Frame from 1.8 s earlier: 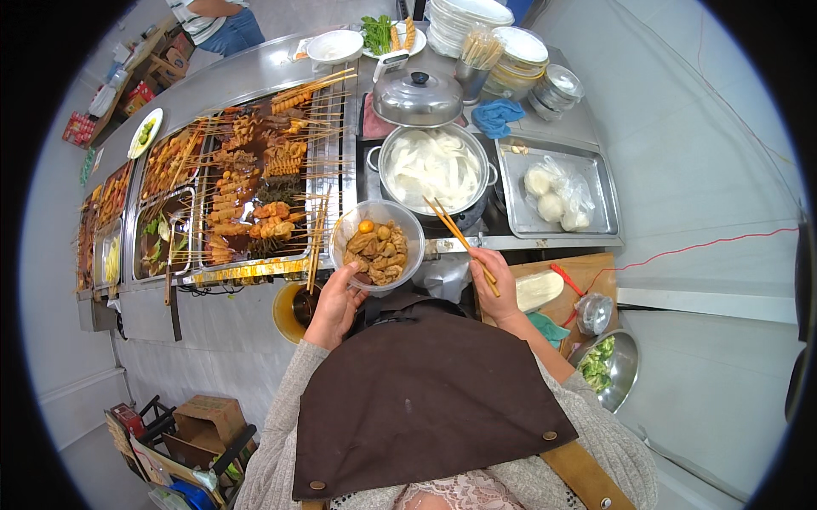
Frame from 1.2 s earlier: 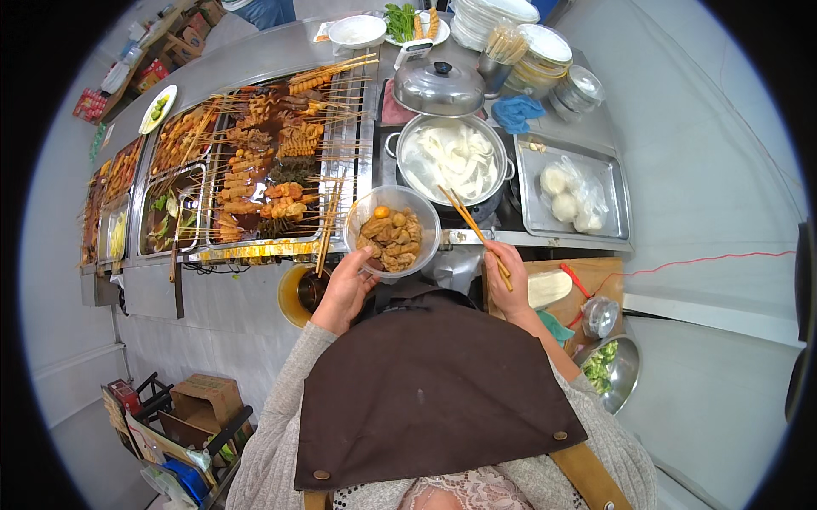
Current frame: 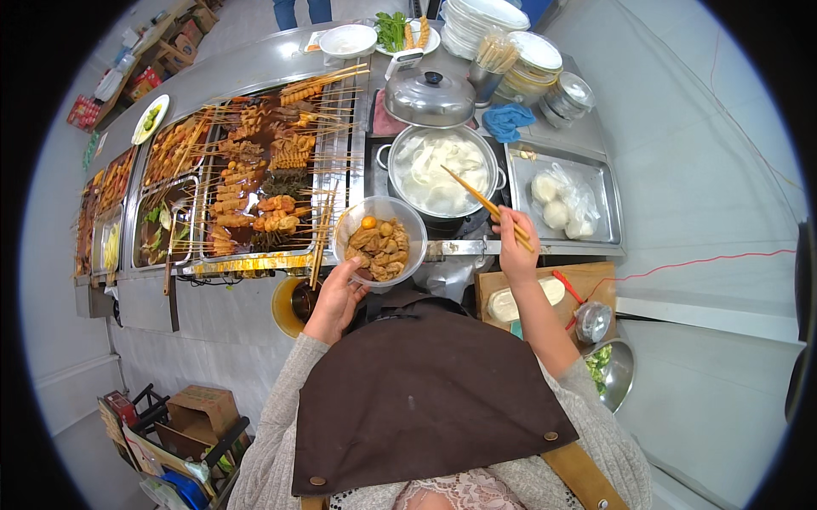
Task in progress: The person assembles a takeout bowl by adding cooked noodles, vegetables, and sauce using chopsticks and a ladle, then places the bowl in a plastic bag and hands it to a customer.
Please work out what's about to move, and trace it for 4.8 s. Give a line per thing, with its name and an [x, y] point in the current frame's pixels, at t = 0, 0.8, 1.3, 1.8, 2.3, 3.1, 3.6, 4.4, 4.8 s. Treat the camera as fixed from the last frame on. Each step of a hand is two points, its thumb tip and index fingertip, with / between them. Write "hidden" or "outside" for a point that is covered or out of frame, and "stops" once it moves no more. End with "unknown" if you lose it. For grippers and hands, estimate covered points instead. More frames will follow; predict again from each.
pair of wooden chopsticks: [489, 207] [495, 190] [474, 199] [476, 160] [501, 201] [463, 183] [482, 198] [493, 192] [520, 187]
right hand: [503, 217]/[499, 211] [513, 196]/[506, 194] [496, 195]/[489, 196] [486, 165]/[485, 165] [518, 187]/[511, 197] [478, 174]/[473, 180] [481, 190]/[482, 193] [498, 180]/[495, 189] [536, 179]/[528, 185]

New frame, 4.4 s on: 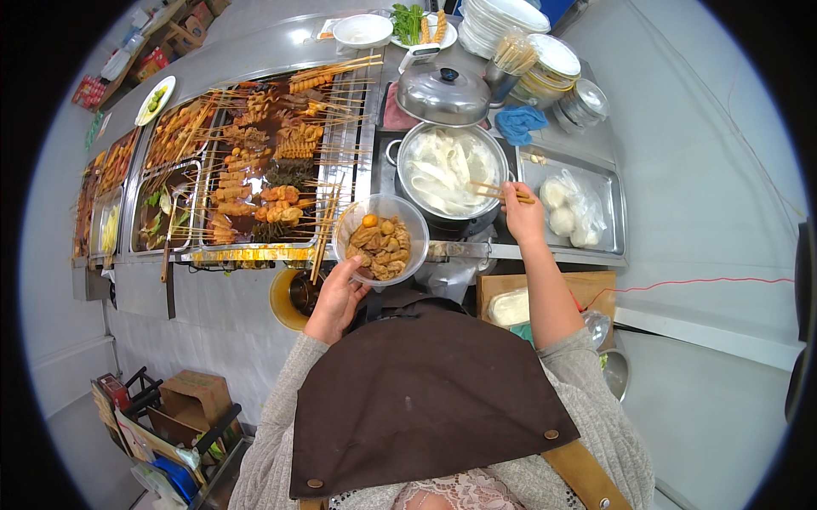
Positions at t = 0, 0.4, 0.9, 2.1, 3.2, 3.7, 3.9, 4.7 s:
pair of wooden chopsticks: [502, 194] [530, 192] [499, 207] [499, 205] [503, 189] [482, 201] [510, 184] [508, 190]
right hand: [508, 182]/[504, 192] [547, 185]/[538, 190] [507, 192]/[501, 202] [501, 199]/[501, 204] [511, 191]/[508, 191] [497, 194]/[491, 199] [522, 185]/[517, 186] [514, 188]/[511, 189]

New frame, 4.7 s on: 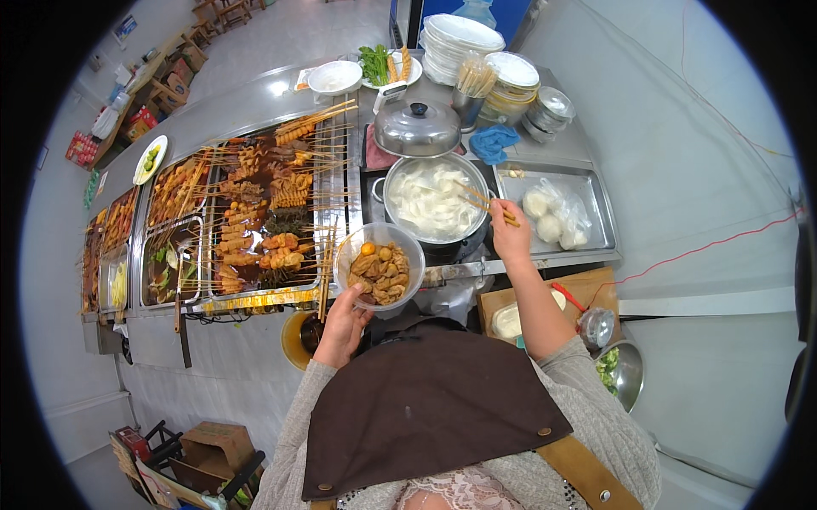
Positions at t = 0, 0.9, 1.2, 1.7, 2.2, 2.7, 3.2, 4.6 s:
pair of wooden chopsticks: [490, 207] [461, 222] [442, 208] [494, 209] [469, 225] [459, 205] [494, 211] [471, 229]
right hand: [494, 203]/[493, 205] [477, 214]/[471, 219] [455, 205]/[454, 206] [497, 205]/[497, 208] [483, 214]/[476, 220] [463, 203]/[463, 204] [508, 206]/[501, 210] [487, 223]/[480, 225]

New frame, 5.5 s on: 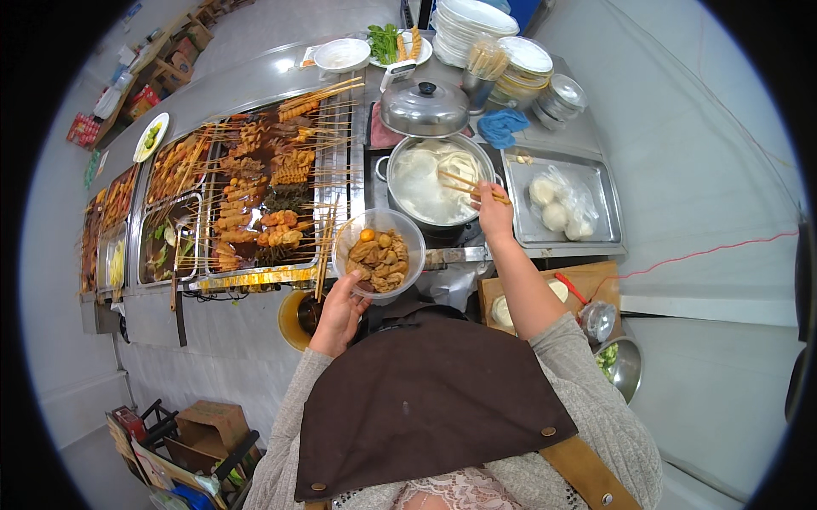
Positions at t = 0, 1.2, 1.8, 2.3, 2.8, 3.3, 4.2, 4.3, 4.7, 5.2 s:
pair of wooden chopsticks: [474, 189] [481, 214] [456, 212] [481, 195] [521, 206] [499, 212] [469, 206] [484, 209] [508, 192] [474, 189]
right hand: [483, 182]/[478, 183] [503, 206]/[493, 210] [500, 221]/[492, 225] [525, 218]/[514, 217] [546, 206]/[539, 204] [518, 204]/[507, 207] [514, 220]/[505, 222] [523, 219]/[512, 220] [539, 193]/[529, 194] [477, 179]/[473, 184]

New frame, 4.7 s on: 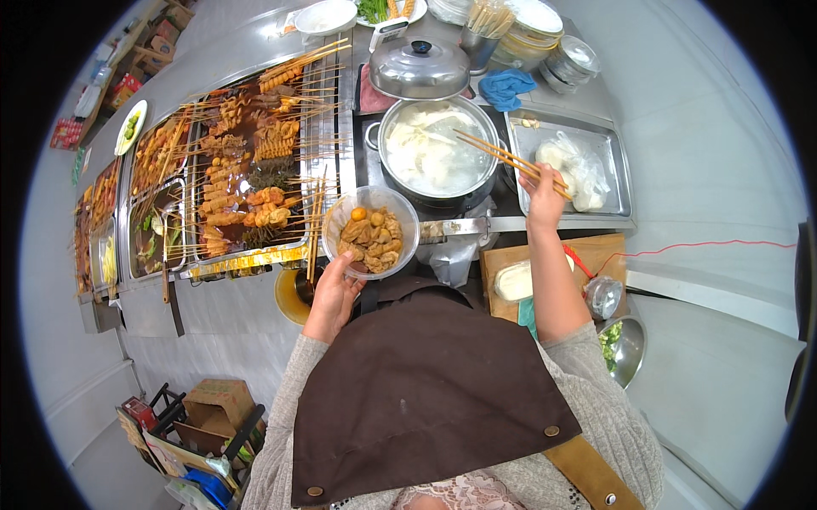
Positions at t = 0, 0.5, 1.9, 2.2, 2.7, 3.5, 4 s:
pair of wooden chopsticks: [513, 162] [475, 157] [487, 171] [502, 141] [493, 178] [470, 143] [489, 178]
right hand: [547, 165]/[537, 164] [479, 146]/[475, 151] [495, 158]/[491, 163] [521, 136]/[513, 136] [495, 167]/[492, 172] [485, 140]/[480, 139] [495, 168]/[490, 171]

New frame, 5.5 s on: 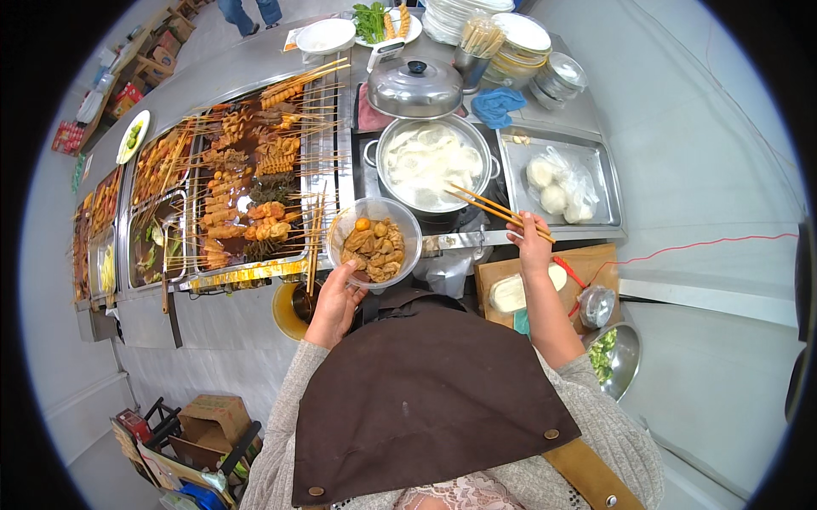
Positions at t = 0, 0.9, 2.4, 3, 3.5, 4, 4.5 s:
pair of wooden chopsticks: [500, 213] [498, 211] [488, 161] [476, 191] [505, 182] [482, 180] [472, 181]
right hand: [528, 213]/[520, 214] [526, 215]/[519, 215] [510, 158]/[500, 156] [482, 178]/[476, 182] [508, 171]/[506, 177] [505, 167]/[494, 170] [471, 173]/[470, 178]

